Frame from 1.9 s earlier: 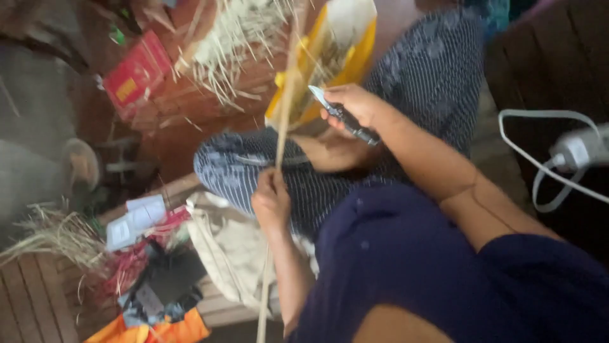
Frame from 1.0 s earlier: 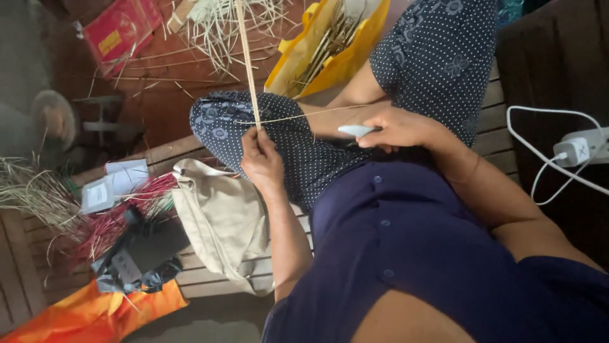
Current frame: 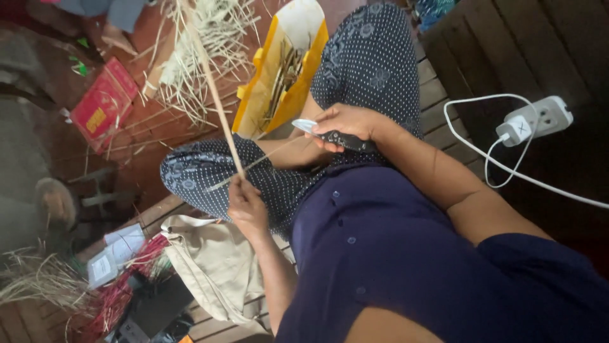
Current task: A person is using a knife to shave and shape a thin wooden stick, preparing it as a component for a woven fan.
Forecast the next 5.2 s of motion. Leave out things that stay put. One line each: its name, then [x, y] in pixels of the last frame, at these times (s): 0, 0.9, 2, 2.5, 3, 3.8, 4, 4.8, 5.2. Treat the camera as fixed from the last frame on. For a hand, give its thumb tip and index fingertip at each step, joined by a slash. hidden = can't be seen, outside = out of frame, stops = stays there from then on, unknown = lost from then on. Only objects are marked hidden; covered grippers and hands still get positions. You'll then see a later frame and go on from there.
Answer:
black-handled folding knife: [331, 136] [328, 136] [313, 163] [312, 173] [313, 162] [303, 174] [309, 157] [311, 99] [318, 77]
long flat wooden stick: [236, 160] [271, 157] [291, 145] [292, 153] [292, 164] [278, 163] [281, 180] [261, 220] [242, 220]
thin wood sliver: [259, 161] [261, 184] [302, 190] stops
left hand: [243, 183]/[242, 178] [275, 177]/[274, 170] [293, 184]/[295, 178] [292, 186]/[298, 185] [292, 206]/[298, 203] [277, 187]/[282, 187] [280, 191]/[284, 189] [253, 250]/[259, 252] [224, 269]/[227, 271]
right hand: [311, 132]/[310, 141] [308, 127]/[303, 136] [300, 161]/[283, 160] [297, 168]/[278, 165] [297, 156]/[282, 155] [286, 172]/[281, 180] [293, 152]/[289, 162] [294, 89]/[289, 92] [294, 58]/[287, 63]

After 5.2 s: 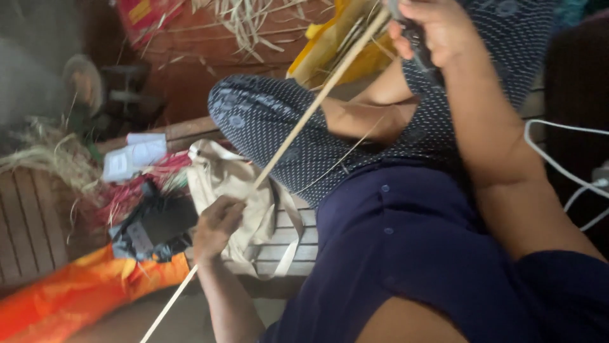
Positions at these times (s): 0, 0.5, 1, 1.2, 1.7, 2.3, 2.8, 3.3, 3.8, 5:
black-handled folding knife: [415, 40] [416, 50] [415, 49] [414, 50] [405, 59] [353, 131] [364, 115] [370, 90] [422, 30] [405, 46]
long flat wooden stick: [271, 166] [261, 136] [303, 131] [301, 127] [298, 125] [316, 135] [316, 145] [309, 151] [290, 153] [118, 119]
left hand: [241, 207]/[243, 210] [243, 176]/[252, 175] [295, 146]/[300, 144] [295, 142]/[300, 142] [295, 135]/[299, 137] [318, 130]/[320, 128] [313, 157]/[313, 152] [301, 169]/[303, 167] [259, 193]/[263, 193] [127, 94]/[151, 115]
right hand: [401, 7]/[385, 11] [408, 14]/[399, 15] [409, 13]/[397, 18] [408, 16]/[396, 20] [399, 28]/[383, 27] [333, 119]/[318, 118] [347, 98]/[347, 107] [354, 72]/[344, 77] outside [400, 4]/[388, 23]

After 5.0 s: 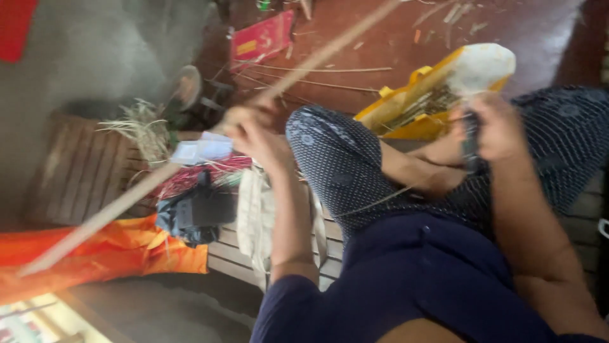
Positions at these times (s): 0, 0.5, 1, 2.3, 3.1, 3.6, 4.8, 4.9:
black-handled folding knife: [470, 133] [437, 145] [418, 174] [490, 110] [460, 122] [493, 96] [397, 166] [398, 166]
long flat wooden stick: [233, 122] [388, 150] [386, 166] [366, 178] [349, 165] [315, 165] [362, 156] [360, 161]
left hand: [246, 107]/[256, 127] [407, 204]/[416, 199] [382, 173]/[388, 172] [324, 217]/[332, 212] [332, 179]/[337, 176] [284, 188]/[290, 188] [371, 155]/[374, 149] [371, 155]/[372, 149]
right hand: [473, 100]/[459, 112] [427, 119]/[425, 127] [405, 154]/[402, 165] [479, 86]/[480, 98] [451, 102]/[448, 110] [487, 62]/[488, 70] [382, 145]/[369, 134] [384, 146]/[371, 135]

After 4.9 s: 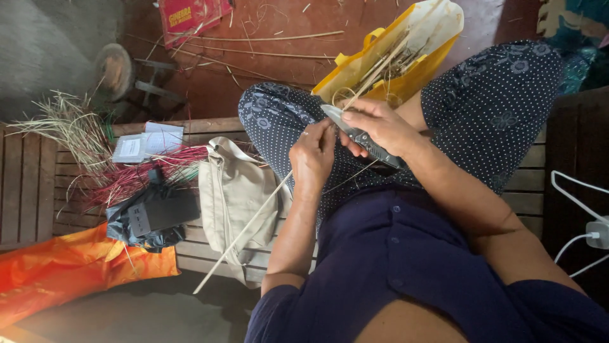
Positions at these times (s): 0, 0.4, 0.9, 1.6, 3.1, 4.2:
black-handled folding knife: [360, 137] [366, 137] [383, 120] [355, 146] [473, 60] [373, 139]
long flat wooden stick: [321, 136] [323, 139] [312, 146] [321, 136] [276, 156] [348, 139]
left hand: [331, 128]/[332, 122] [325, 141]/[327, 135] [304, 156]/[307, 148] [311, 149]/[313, 142] [243, 182]/[246, 178] [333, 161]/[340, 149]
right hand: [344, 117]/[329, 107] [352, 120]/[338, 115] [370, 99]/[357, 96] [337, 131]/[324, 122] [471, 18]/[451, 25] [366, 129]/[351, 138]

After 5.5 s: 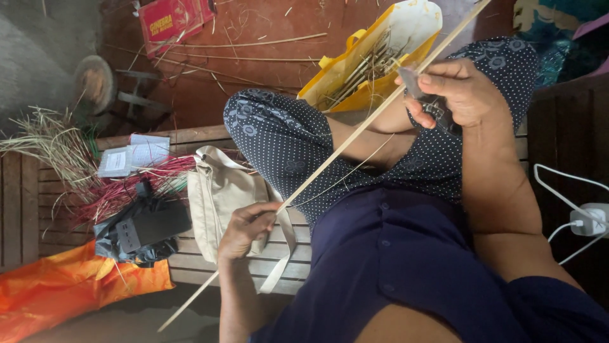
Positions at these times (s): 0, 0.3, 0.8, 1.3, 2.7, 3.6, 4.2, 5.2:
black-handled folding knife: [426, 100] [451, 75] [355, 162] [373, 139] [379, 97] [349, 141] [372, 111] [403, 79]
long flat wooden stick: [331, 158] [304, 169] [312, 145] [325, 162] [252, 160] [306, 151] [295, 168] [253, 170]
left hand: [272, 218]/[280, 205] [249, 223]/[256, 211] [307, 158]/[307, 148] [316, 178]/[317, 171] [243, 177]/[242, 167] [306, 155]/[307, 148] [283, 188]/[285, 181] [229, 204]/[228, 198]
right hand: [419, 84]/[406, 95] [450, 53]/[424, 50] [334, 149]/[316, 129] [362, 124]/[354, 136] [366, 69]/[360, 76] [331, 125]/[328, 134] [358, 89]/[356, 96] [400, 49]/[390, 54]

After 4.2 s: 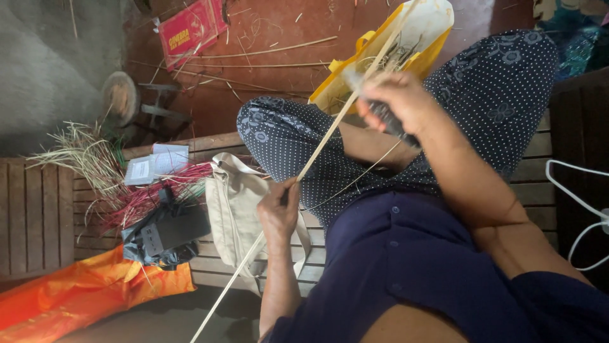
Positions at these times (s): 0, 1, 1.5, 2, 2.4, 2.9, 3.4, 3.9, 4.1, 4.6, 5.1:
black-handled folding knife: [381, 109] [414, 75] [361, 140] [372, 133] [394, 113] [405, 101] [420, 89] [411, 95] [380, 132] [390, 126] [428, 95]
long flat wooden stick: [306, 168] [266, 172] [326, 135] [332, 145] [322, 164] [298, 189] [284, 192] [277, 168] [306, 142] [337, 160] [318, 169]
left hand: [295, 188]/[297, 181] [244, 205]/[243, 199] [334, 133]/[329, 121] [337, 150]/[334, 139] [318, 176]/[316, 164] [296, 197]/[295, 185] [268, 211]/[269, 202] [271, 180]/[271, 175] [304, 145]/[306, 132] [332, 165]/[338, 152] [282, 206]/[289, 193]
right hand: [365, 87]/[364, 94] [409, 45]/[399, 50] [346, 124]/[327, 112] [360, 120]/[353, 129] [378, 97]/[379, 112] [393, 85]/[387, 89] [407, 66]/[399, 69] [403, 67]/[397, 71] [368, 116]/[349, 100] [381, 110]/[374, 119] [423, 77]/[404, 77]

